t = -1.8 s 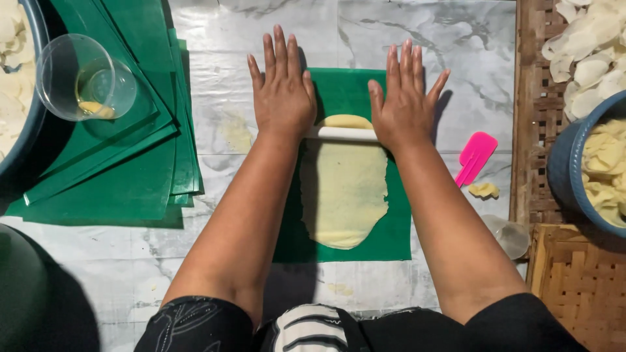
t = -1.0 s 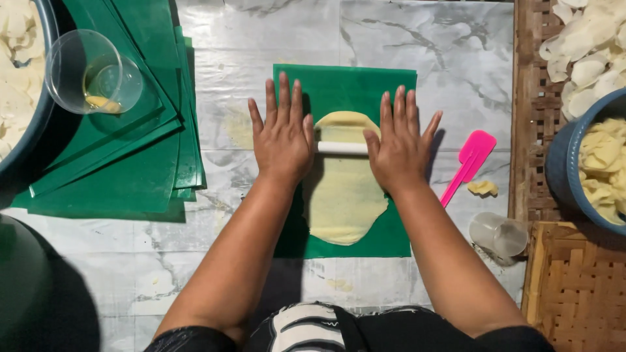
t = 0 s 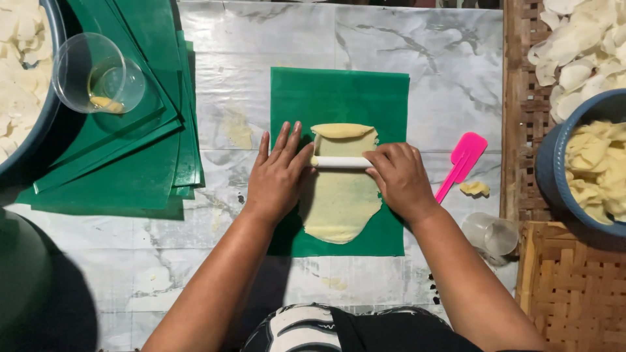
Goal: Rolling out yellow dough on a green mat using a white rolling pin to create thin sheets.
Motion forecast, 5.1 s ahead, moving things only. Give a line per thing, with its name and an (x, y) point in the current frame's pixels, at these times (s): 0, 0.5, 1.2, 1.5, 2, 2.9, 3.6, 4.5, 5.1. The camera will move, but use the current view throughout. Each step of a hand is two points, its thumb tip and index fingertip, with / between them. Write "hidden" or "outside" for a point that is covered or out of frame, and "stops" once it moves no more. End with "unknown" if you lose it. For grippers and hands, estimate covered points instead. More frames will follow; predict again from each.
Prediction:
white rolling pin: (342, 162) (340, 124) (338, 159) (350, 132) (350, 125) (347, 147) (340, 144) (339, 136) (341, 111)
left hand: (317, 169)/(315, 143) (320, 107)/(306, 74) (310, 140)/(311, 134) (317, 121)/(321, 111) (328, 118)/(327, 89) (318, 142)/(310, 113) (308, 129)/(295, 100) (306, 114)/(297, 83) (305, 64)/(290, 31)
right hand: (366, 171)/(365, 155) (358, 135)/(358, 101) (380, 150)/(372, 144) (389, 136)/(381, 129) (369, 129)/(376, 98) (363, 155)/(382, 124) (366, 143)/(380, 114) (367, 125)/(384, 97) (367, 73)/(382, 42)

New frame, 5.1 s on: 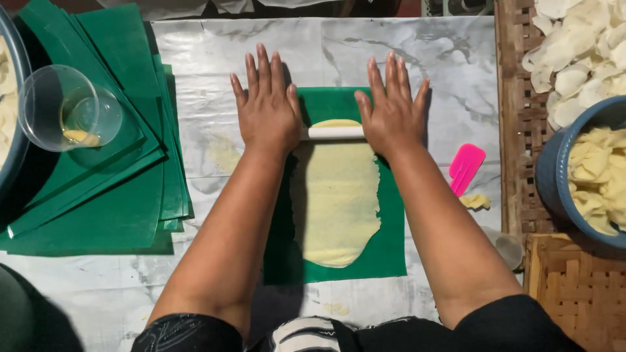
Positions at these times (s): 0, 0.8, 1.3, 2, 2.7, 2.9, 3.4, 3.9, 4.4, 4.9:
white rolling pin: (334, 132) (337, 172) (334, 164) (333, 192) (333, 182) (337, 204) (334, 215) (335, 235) (337, 238) (335, 252)
left hand: (292, 86)/(274, 53) (303, 137)/(280, 100) (299, 139)/(285, 101) (291, 169)/(276, 132) (290, 152)/(274, 118) (291, 200)/(279, 165) (292, 183)/(277, 145) (295, 222)/(283, 188) (295, 235)/(285, 199) (295, 237)/(282, 200)
right hand: (358, 93)/(372, 59) (361, 158)/(381, 123) (356, 148)/(370, 114) (368, 170)/(379, 137) (366, 156)/(382, 123) (367, 206)/(382, 173) (365, 180)/(378, 147) (368, 224)/(384, 194) (367, 237)/(379, 203) (366, 236)/(378, 204)

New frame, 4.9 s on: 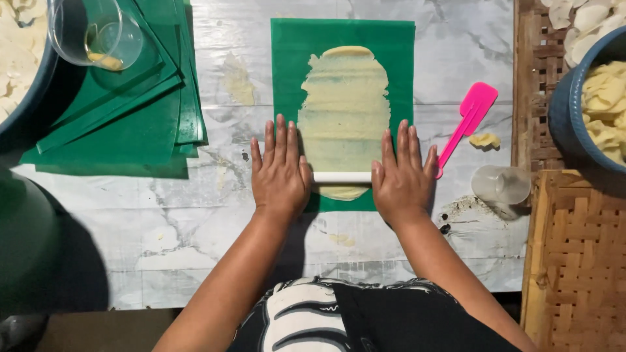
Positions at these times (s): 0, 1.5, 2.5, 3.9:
white rolling pin: (342, 177) (343, 146) (342, 80) (336, 54)
left hand: (304, 160)/(293, 124) (312, 137)/(299, 108) (310, 51)/(298, 18) (300, 26)/outside
right hand: (373, 162)/(386, 131) (361, 147)/(383, 114) (369, 53)/(384, 21) (367, 39)/(374, 7)

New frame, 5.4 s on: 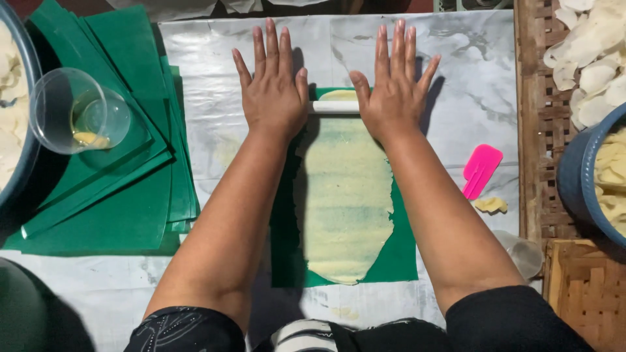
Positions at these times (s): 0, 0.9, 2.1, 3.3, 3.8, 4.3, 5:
white rolling pin: (335, 108) (337, 169) (345, 191) (340, 186) (416, 198) (414, 201) (404, 196)
pink spatula: (476, 180) (476, 180) (476, 180) (488, 191) (496, 190) stops
left hand: (304, 71)/(284, 28) (312, 184)/(310, 173) (337, 230)/(324, 201) (338, 232)/(316, 210) (389, 208)/(388, 194) (375, 181)/(365, 143) (366, 172)/(352, 138)
right hand: (353, 70)/(383, 27) outside (396, 207)/(407, 194) (480, 227)/(480, 218) (427, 189)/(437, 191) (431, 179)/(442, 189) (420, 174)/(439, 145)

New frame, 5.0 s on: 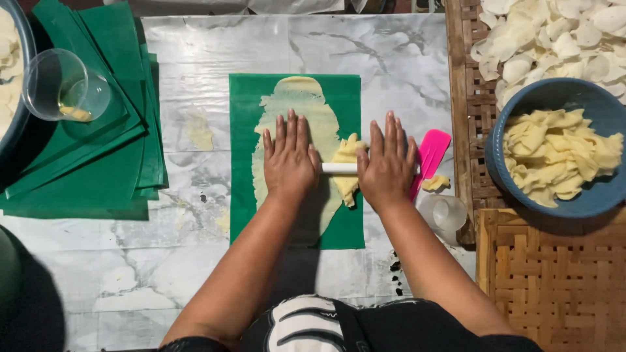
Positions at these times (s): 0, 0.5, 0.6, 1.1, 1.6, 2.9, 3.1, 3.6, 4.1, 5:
white rolling pin: (346, 168) (346, 177) (345, 172) (343, 164) (353, 178) (345, 164) (343, 151) (340, 179) (343, 164) (343, 210)
left hand: (313, 147)/(302, 118) (313, 149)/(299, 117) (312, 140)/(298, 107) (307, 132)/(296, 100) (311, 171)/(300, 142) (313, 157)/(300, 127) (313, 132)/(300, 104) (312, 187)/(299, 157) (314, 149)/(302, 123) (310, 195)/(300, 163)
right hand: (358, 147)/(374, 122) (366, 162)/(372, 149) (363, 148)/(374, 116) (359, 142)/(373, 111) (371, 188)/(369, 166) (362, 167)/(381, 139) (359, 138)/(380, 111) (360, 198)/(372, 170) (355, 174)/(364, 143) (354, 218)/(364, 186)

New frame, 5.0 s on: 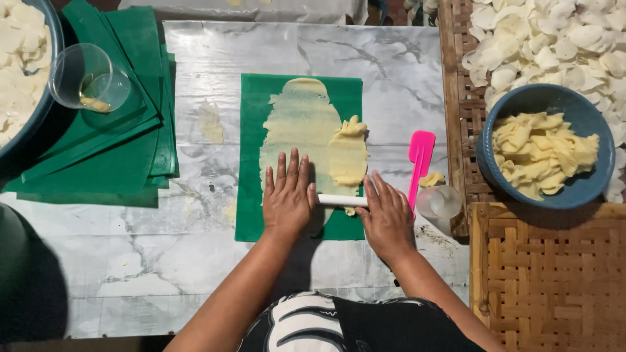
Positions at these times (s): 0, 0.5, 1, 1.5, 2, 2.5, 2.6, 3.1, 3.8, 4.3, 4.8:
white rolling pin: (344, 200) (345, 182) (346, 183) (341, 156) (342, 187) (339, 141) (337, 141) (340, 191) (343, 170) (341, 189) (336, 180)
left hand: (314, 186)/(305, 156) (314, 166)/(306, 136) (314, 174)/(308, 143) (313, 115)/(298, 87) (312, 186)/(300, 157) (305, 92)/(294, 63) (304, 92)/(291, 62) (309, 198)/(300, 169) (312, 142)/(300, 112) (309, 161)/(297, 130) (304, 148)/(291, 119)
right hand: (355, 208)/(365, 178) (356, 194)/(367, 165) (355, 196)/(372, 166) (358, 127)/(373, 101) (358, 198)/(373, 169) (356, 105)/(376, 76) (357, 103)/(378, 76) (365, 209)/(373, 182) (356, 178)/(365, 164) (359, 191)/(373, 162) (352, 169)/(370, 139)

